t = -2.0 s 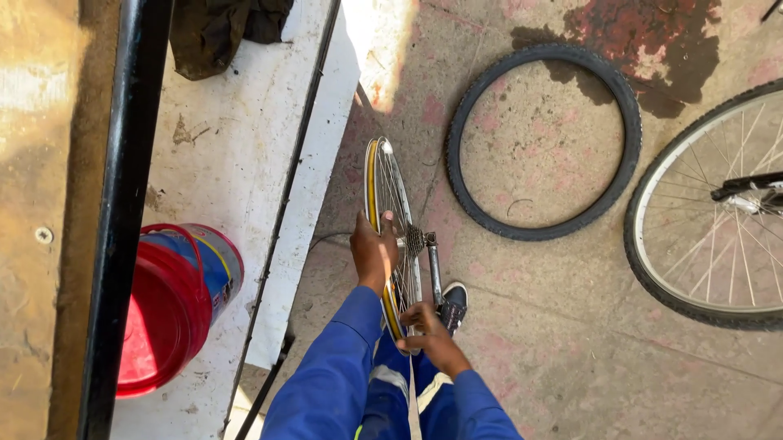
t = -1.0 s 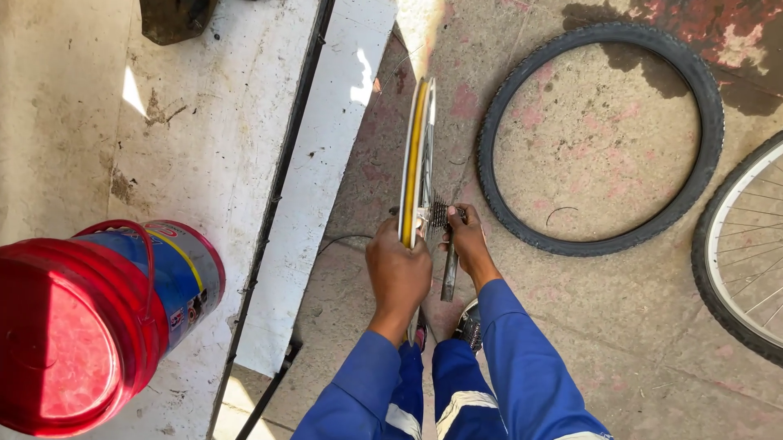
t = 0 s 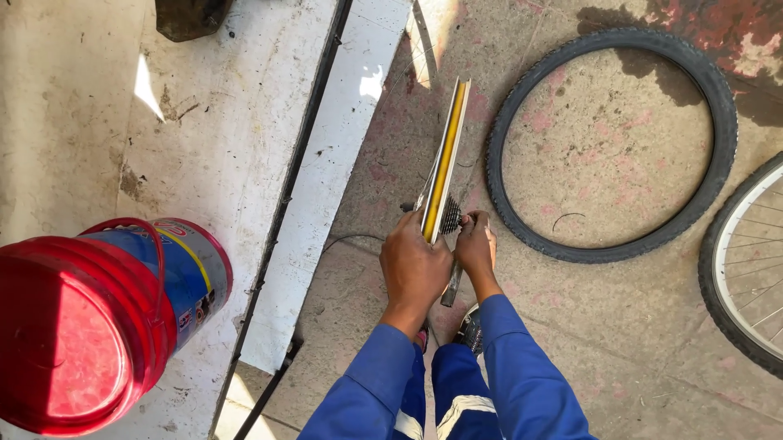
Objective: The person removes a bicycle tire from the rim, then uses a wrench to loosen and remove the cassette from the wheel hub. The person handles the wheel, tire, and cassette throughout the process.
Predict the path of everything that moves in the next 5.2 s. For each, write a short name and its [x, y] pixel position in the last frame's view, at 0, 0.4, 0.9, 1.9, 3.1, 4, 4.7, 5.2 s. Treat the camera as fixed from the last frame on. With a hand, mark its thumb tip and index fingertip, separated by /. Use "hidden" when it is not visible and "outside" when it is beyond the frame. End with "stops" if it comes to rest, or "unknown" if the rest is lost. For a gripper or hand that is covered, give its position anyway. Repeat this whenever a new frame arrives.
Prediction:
bicycle wheel without tire: [433, 210] [422, 208] [421, 197] [409, 193] [416, 261] [429, 247] [425, 260] [429, 261]
sprocket cassette: [450, 216] [441, 214] [442, 201] [434, 198] [444, 267] [456, 255] stops
wrench with pipe handle: [454, 275] [461, 265] [464, 247] [454, 244] [462, 303] [478, 288] stops
left hand: [437, 244]/[425, 216] [425, 234]/[416, 217] [423, 212]/[408, 192] [409, 195]/[393, 187] [429, 263]/[416, 273] [434, 220]/[398, 207] [419, 227]/[389, 241] [431, 261]/[402, 266]
right hand: [468, 218]/[469, 218] [486, 230]/[492, 233] [466, 213]/[471, 201] [459, 208]/[459, 186] [414, 333]/[421, 318] [416, 332]/[421, 350] [401, 337]/[410, 360] [428, 327]/[420, 343]

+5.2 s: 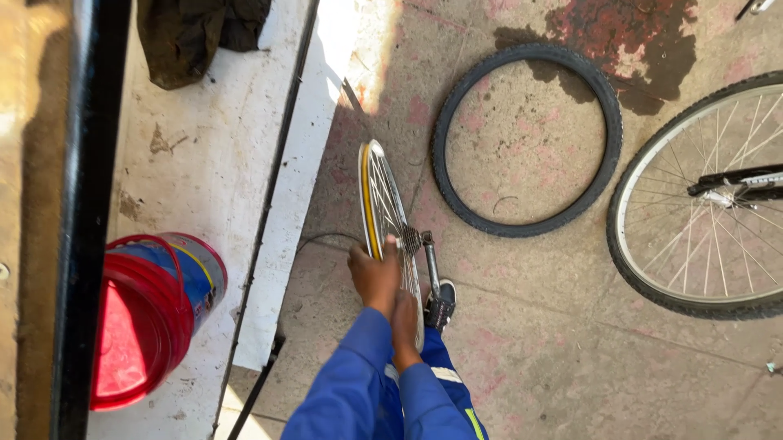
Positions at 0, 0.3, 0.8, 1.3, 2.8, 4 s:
bicycle wheel without tire: [390, 244] [394, 241] [393, 253] [403, 254] [405, 241] [415, 241]
sprocket cassette: [411, 241] [415, 241] [415, 252] [418, 255] [420, 241] [431, 240]
wrench with pipe handle: [431, 264] [433, 268] [435, 278] [426, 281] [434, 266] [445, 252]
left hand: [391, 243]/[370, 250] [392, 215]/[379, 222] [393, 259]/[382, 247] [409, 251]/[393, 236] [407, 243]/[397, 230] [430, 242]/[408, 230]
right hand: [396, 299]/[391, 312] [382, 299]/[380, 314] [388, 321]/[384, 331] [406, 308]/[402, 306] [397, 300]/[392, 312] [429, 305]/[423, 311]

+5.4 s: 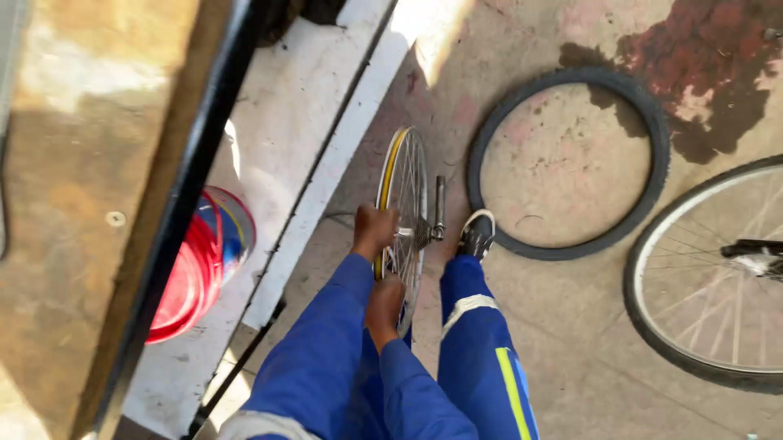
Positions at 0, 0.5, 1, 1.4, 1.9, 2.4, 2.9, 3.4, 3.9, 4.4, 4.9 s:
bicycle wheel without tire: [401, 232] [438, 226] [450, 358] outside hidden hidden hidden hidden hidden hidden hidden
sprocket cassette: [422, 232] [459, 223] [513, 359] hidden hidden hidden hidden hidden hidden hidden hidden
wrench with pipe handle: [439, 208] [468, 193] [559, 307] hidden hidden hidden hidden hidden hidden hidden hidden
left hand: [393, 212]/[395, 219] [447, 238]/[447, 245] outside unknown
right hand: [383, 285]/[376, 291] [439, 321]/[444, 318] [577, 281]/[542, 283] outside unknown

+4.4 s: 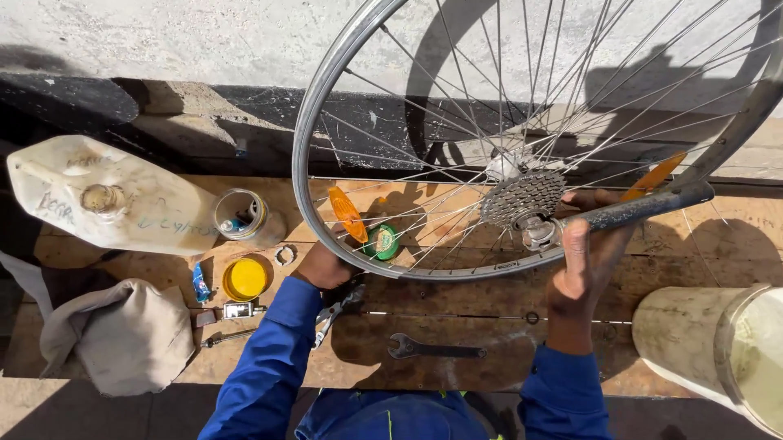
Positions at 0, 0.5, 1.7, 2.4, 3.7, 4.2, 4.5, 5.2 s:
bicycle wheel without tire: [520, 128] [526, 130] [514, 136] [512, 137] [516, 145] [510, 148] stops
wrench with pipe handle: [624, 214] [610, 225] [532, 253] [489, 166] [540, 251] [451, 218] [522, 255] [480, 265]
yellow bottle with green cap: [380, 242] [327, 226] stops
left hand: [347, 273]/[343, 229] [343, 250]/[320, 222] [439, 227]/[433, 190] [432, 204]/[438, 197] [391, 167]/[427, 175] [362, 153]/[421, 179] [357, 153]/[423, 173] [359, 153]/[426, 175]
right hand: [583, 223]/[601, 191] [562, 218]/[584, 204] [528, 254]/[510, 252] [519, 208]/[515, 171] [554, 270]/[521, 259] [480, 239]/[466, 199] [510, 291]/[509, 265] [485, 289]/[476, 244]

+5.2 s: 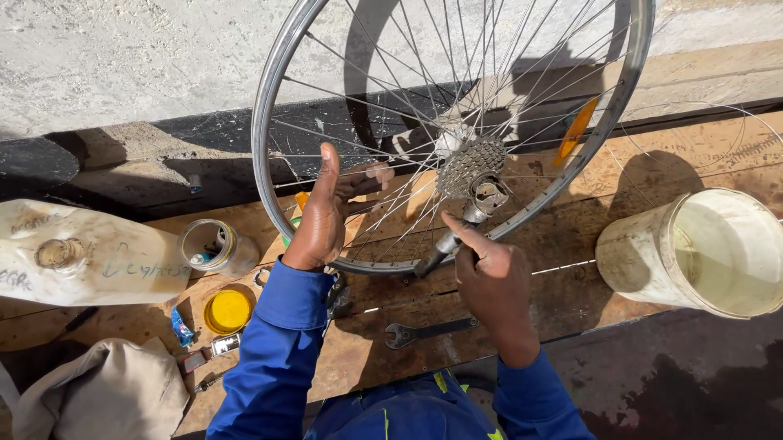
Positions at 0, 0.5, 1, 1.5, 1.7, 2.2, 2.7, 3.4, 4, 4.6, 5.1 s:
sprocket cassette: [472, 169] [466, 173] [469, 168] [470, 169] [467, 170] [467, 171] [465, 169] [465, 170] [465, 168] [467, 186] [482, 240]
wrench with pipe handle: [455, 235] [500, 109] [518, 204] [471, 224] [511, 209] [451, 139] [510, 208] [462, 237] [479, 217] [491, 226] [489, 273]
left hand: [322, 152]/[387, 164] [325, 149]/[387, 159] [312, 152]/[382, 163] [314, 154]/[382, 163] [316, 156]/[381, 163] [311, 158]/[380, 166] [306, 155]/[375, 165] [307, 151]/[375, 162] [434, 211]/[403, 168] [453, 220]/[421, 183] [430, 229]/[421, 198]
right hand: [464, 255]/[447, 217] [487, 174]/[504, 145] [504, 230]/[504, 212] [431, 252]/[430, 231] [490, 241]/[497, 223] [475, 200]/[481, 156] [500, 241]/[500, 216] [472, 247]/[450, 224] [465, 213]/[483, 220] [486, 227]/[489, 211] [489, 268]/[490, 253]

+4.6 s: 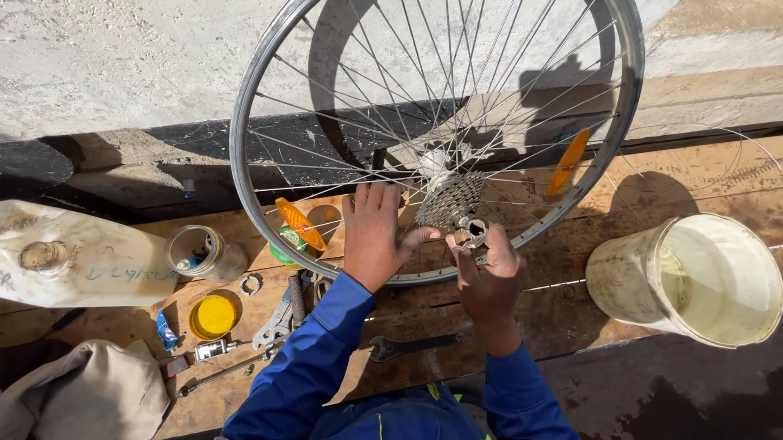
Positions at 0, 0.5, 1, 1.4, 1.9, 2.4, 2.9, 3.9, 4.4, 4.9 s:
sprocket cassette: [450, 202] [465, 255] [445, 298] [439, 312] [427, 314] [427, 321] [424, 316] [436, 314] [433, 320] [442, 315]
wrench with pipe handle: [472, 242] [470, 289] [457, 330] [464, 344] [474, 342] [494, 325] [523, 354] stops
left hand: [435, 234]/[404, 197] [410, 243]/[401, 212] [459, 335]/[435, 251] [465, 357]/[429, 263] [458, 352]/[420, 267] [455, 360]/[424, 277] [425, 320]/[414, 290] [428, 371]/[428, 304] [427, 323]/[426, 282] [420, 316]/[419, 279]
right hand: [468, 242]/[471, 227] [471, 283]/[472, 269] [450, 322]/[454, 303] [460, 314]/[454, 291] [482, 301]/[470, 288] [465, 304]/[482, 283] [447, 323]/[444, 303] [470, 329]/[440, 306] [471, 329]/[442, 308] [466, 331]/[450, 313]

